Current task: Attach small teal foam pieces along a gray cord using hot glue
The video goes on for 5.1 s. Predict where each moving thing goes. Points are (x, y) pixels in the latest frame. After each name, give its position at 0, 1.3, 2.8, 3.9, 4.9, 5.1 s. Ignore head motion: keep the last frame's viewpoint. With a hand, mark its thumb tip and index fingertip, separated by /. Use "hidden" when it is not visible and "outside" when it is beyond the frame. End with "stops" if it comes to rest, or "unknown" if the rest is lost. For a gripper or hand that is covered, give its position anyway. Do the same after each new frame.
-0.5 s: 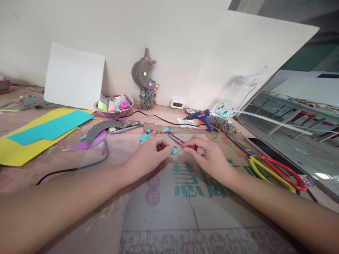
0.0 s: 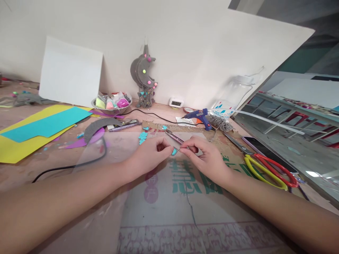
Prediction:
left hand: (171, 149)/(168, 154) (174, 153)/(178, 146) (176, 146)/(172, 155) (177, 146)/(171, 156) (174, 144)/(171, 154) (177, 148)/(173, 155)

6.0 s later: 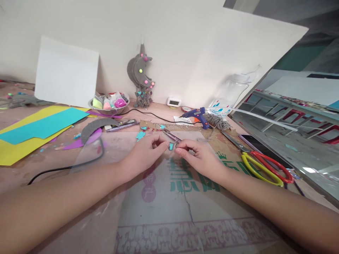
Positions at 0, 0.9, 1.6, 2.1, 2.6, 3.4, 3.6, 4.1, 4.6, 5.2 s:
small thread snips: (172, 136) (172, 136) (172, 136) (172, 136) (172, 137) (208, 107) (198, 124) (179, 141) stops
small teal foam charm: (171, 146) (172, 151) (170, 146) (169, 142) (171, 146) (171, 145) (168, 140) (167, 138) (169, 142) (169, 142)
short gray cord: (174, 147) (174, 148) (184, 147) (179, 143) (176, 142) (182, 138) (176, 137) (175, 136) (175, 137) hidden
left hand: (168, 144)/(166, 152) (170, 147)/(167, 154) (167, 142)/(165, 150) (167, 139)/(163, 146) (169, 142)/(167, 150) (169, 142)/(166, 150) (167, 138)/(164, 144) (165, 135)/(163, 142) (167, 138)/(165, 146) (167, 138)/(165, 144)
right hand: (177, 150)/(178, 155) (175, 150)/(178, 156) (194, 128)/(196, 133) (187, 132)/(192, 133) (182, 139)/(175, 135) (208, 117)/(202, 110) (205, 129)/(195, 128) (183, 146)/(177, 143) stops

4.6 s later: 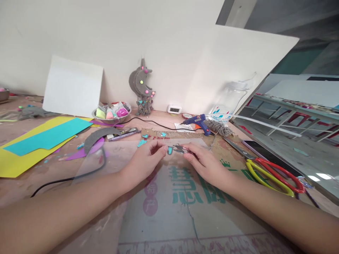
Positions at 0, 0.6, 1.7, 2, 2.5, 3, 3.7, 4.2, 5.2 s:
small thread snips: (181, 150) (181, 149) (181, 152) (186, 144) (175, 150) stops
small teal foam charm: (170, 150) (170, 151) (171, 155) (170, 152) (173, 156) (176, 160) stops
short gray cord: (176, 145) hidden hidden hidden (177, 153) (181, 144) stops
left hand: (168, 147)/(166, 155) (167, 147)/(166, 153) (170, 149)/(167, 158) (168, 148)/(166, 156) (172, 151)/(169, 160) (174, 156)/(172, 165) (172, 155)/(169, 163) (174, 156)/(170, 163) (174, 158)/(170, 164)
right hand: (185, 153)/(179, 149) (184, 153)/(179, 151) (184, 156)/(179, 151) (187, 149)/(180, 143) (183, 153)/(180, 156) (179, 158)/(178, 163) stops

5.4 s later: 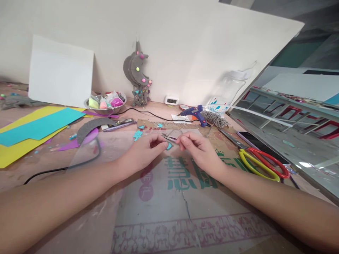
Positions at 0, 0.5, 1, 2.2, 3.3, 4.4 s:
small thread snips: (171, 139) (171, 139) (171, 139) (171, 139) (176, 139) (193, 122)
short gray cord: (176, 132) (176, 132) (177, 131) (175, 131) (175, 136) (185, 138)
left hand: (168, 144)/(165, 150) (168, 142)/(165, 150) (169, 142)/(165, 150) (169, 144)/(167, 151) (167, 142)/(166, 148) (165, 138)/(167, 143)
right hand: (181, 139)/(177, 146) (182, 135)/(178, 140) (182, 136)/(174, 141) (175, 145)/(172, 148) (186, 141)/(173, 135) (193, 129)/(187, 122)

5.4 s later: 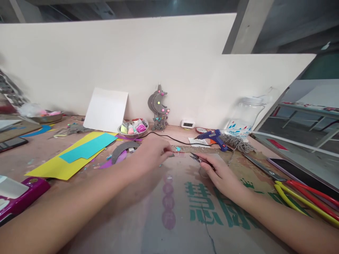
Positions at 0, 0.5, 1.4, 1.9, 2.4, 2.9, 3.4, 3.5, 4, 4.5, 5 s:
small thread snips: (200, 160) (200, 161) (192, 171) (209, 145) (201, 150) (240, 117) (187, 158) (179, 163) stops
small teal foam charm: (169, 152) (163, 147) stops
short gray cord: hidden hidden hidden (199, 163) (193, 172) (229, 158) hidden hidden hidden hidden hidden
left hand: (170, 154)/(170, 159) (162, 143)/(162, 146) (179, 150)/(177, 152) (180, 167)/(177, 167) (189, 188)/(187, 187) (194, 198)/(191, 199) (194, 198)/(191, 197) (194, 198)/(191, 197) (192, 195)/(189, 196) stops
right hand: (202, 163)/(195, 155) (203, 163)/(194, 156) (198, 173)/(187, 164) (214, 151)/(203, 148) (200, 152)/(193, 147) (243, 117)/(225, 119) (191, 160)/(182, 152) (185, 157)/(179, 150) (179, 151)/(176, 150) stops

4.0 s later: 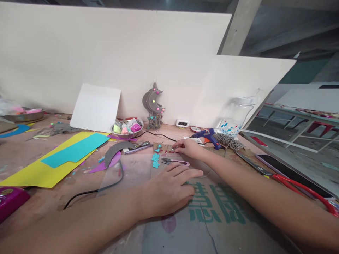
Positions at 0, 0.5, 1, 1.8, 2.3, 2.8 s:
left hand: (191, 195)/(188, 195) (192, 195)/(188, 194) (192, 194)/(189, 195) (192, 195)/(189, 194) (182, 174)/(185, 173) (187, 183)/(184, 185)
right hand: (176, 150)/(173, 149) (174, 149)/(172, 150) (175, 149)/(172, 150) (180, 138)/(180, 140) (214, 164)/(211, 169) (250, 125)/(247, 135)

